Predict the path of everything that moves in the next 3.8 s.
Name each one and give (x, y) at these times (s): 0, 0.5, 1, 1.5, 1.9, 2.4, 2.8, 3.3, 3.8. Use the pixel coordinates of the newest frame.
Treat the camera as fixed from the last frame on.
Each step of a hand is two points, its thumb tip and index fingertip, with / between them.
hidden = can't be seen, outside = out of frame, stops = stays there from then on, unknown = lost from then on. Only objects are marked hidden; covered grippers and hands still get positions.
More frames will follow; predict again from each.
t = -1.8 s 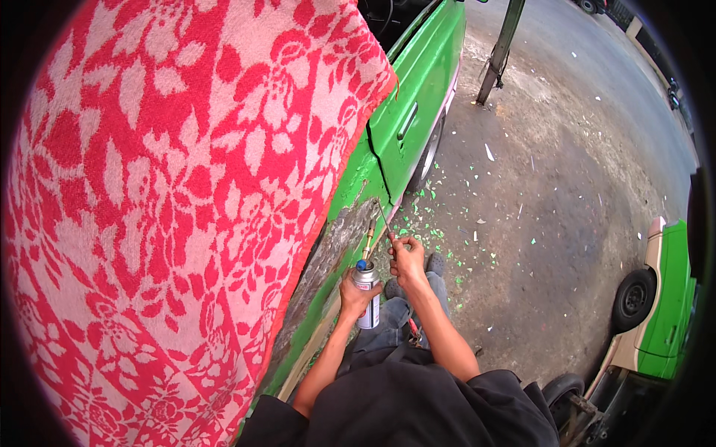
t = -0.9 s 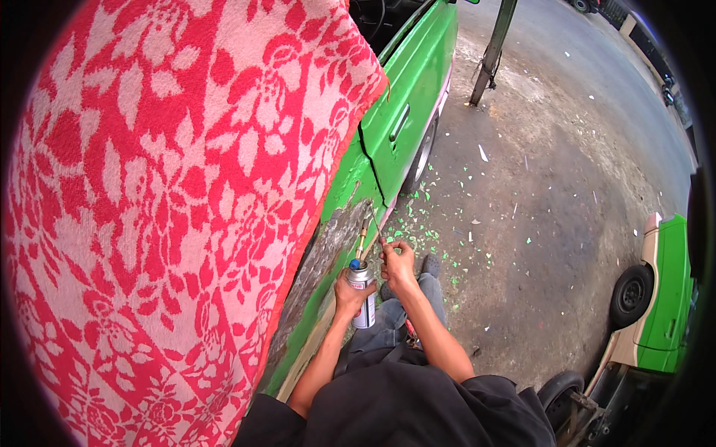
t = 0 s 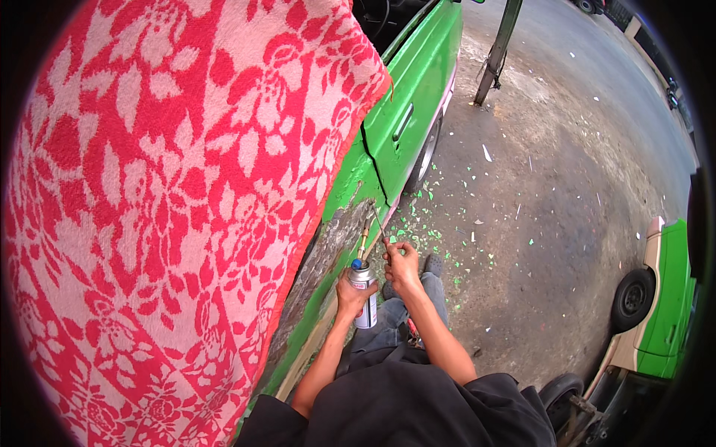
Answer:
gas canister blowtorch: (361, 284) (363, 281) (365, 278) (369, 281) (380, 272) (385, 270) (384, 268) (370, 282) (358, 289)
thin red-handled scraper: (384, 236) (384, 237) (384, 236) (396, 236) (411, 227) (411, 227) (412, 233) (397, 240) (381, 237)
left hand: (375, 283)/(361, 272) (377, 281)/(363, 269) (379, 277)/(367, 270) (379, 277)/(369, 270) (393, 266)/(375, 261) (399, 262)/(378, 259) (397, 266)/(375, 257) (385, 280)/(364, 269) (374, 289)/(355, 273)
right hand: (387, 243)/(390, 246) (387, 244)/(391, 247) (388, 241)/(389, 244) (403, 241)/(404, 242) (419, 231)/(418, 231) (421, 233)/(418, 232) (419, 241)/(417, 240) (404, 249)/(405, 248) (384, 241)/(387, 248)

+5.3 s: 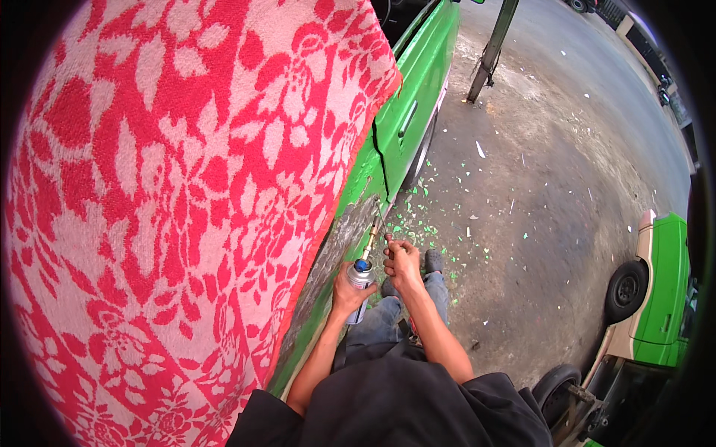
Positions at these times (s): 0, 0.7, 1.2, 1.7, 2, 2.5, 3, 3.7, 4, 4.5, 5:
gas canister blowtorch: (360, 282) (361, 280) (368, 281) (374, 279) (372, 279) (372, 281) (369, 281) (371, 277) (370, 276) (375, 288) (372, 283)
left hand: (375, 284)/(357, 265) (378, 282)/(362, 267) (382, 278)/(364, 269) (388, 277)/(369, 269) (386, 278)/(369, 270) (388, 280)/(370, 269) (385, 279)/(367, 268) (386, 277)/(369, 266) (384, 274)/(366, 264) (390, 286)/(372, 274) (388, 281)/(370, 270)

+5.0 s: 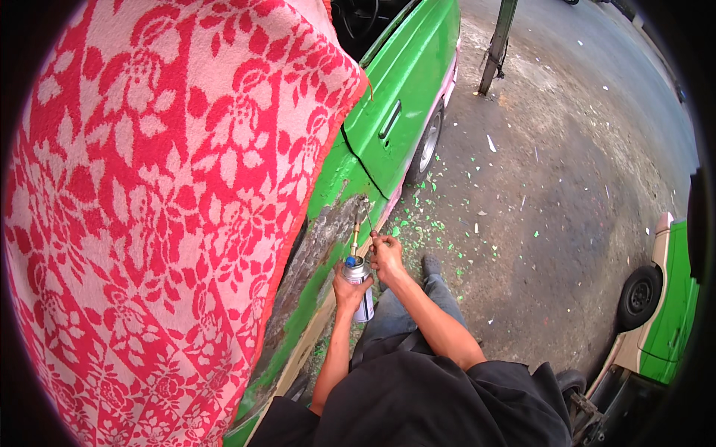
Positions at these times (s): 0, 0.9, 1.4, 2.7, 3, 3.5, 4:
gas canister blowtorch: (357, 278) (348, 276) (351, 277) (355, 273) (361, 267) (361, 263) (360, 269)
thin red-handled scraper: (373, 231) (369, 229) (374, 228) (378, 227) (392, 226) (384, 220) (378, 226)
left hand: (371, 277)/(355, 266) (365, 275)/(347, 264) (364, 277)/(348, 265) (369, 272)/(352, 262) (374, 267)/(357, 258) (375, 261)/(358, 253) (374, 267)/(357, 259)
right hand: (373, 236)/(377, 239) (370, 232)/(372, 236) (377, 232)/(378, 235) (378, 227)/(381, 232) (394, 231)/(395, 231) (388, 227)/(390, 228) (381, 231)/(381, 230)

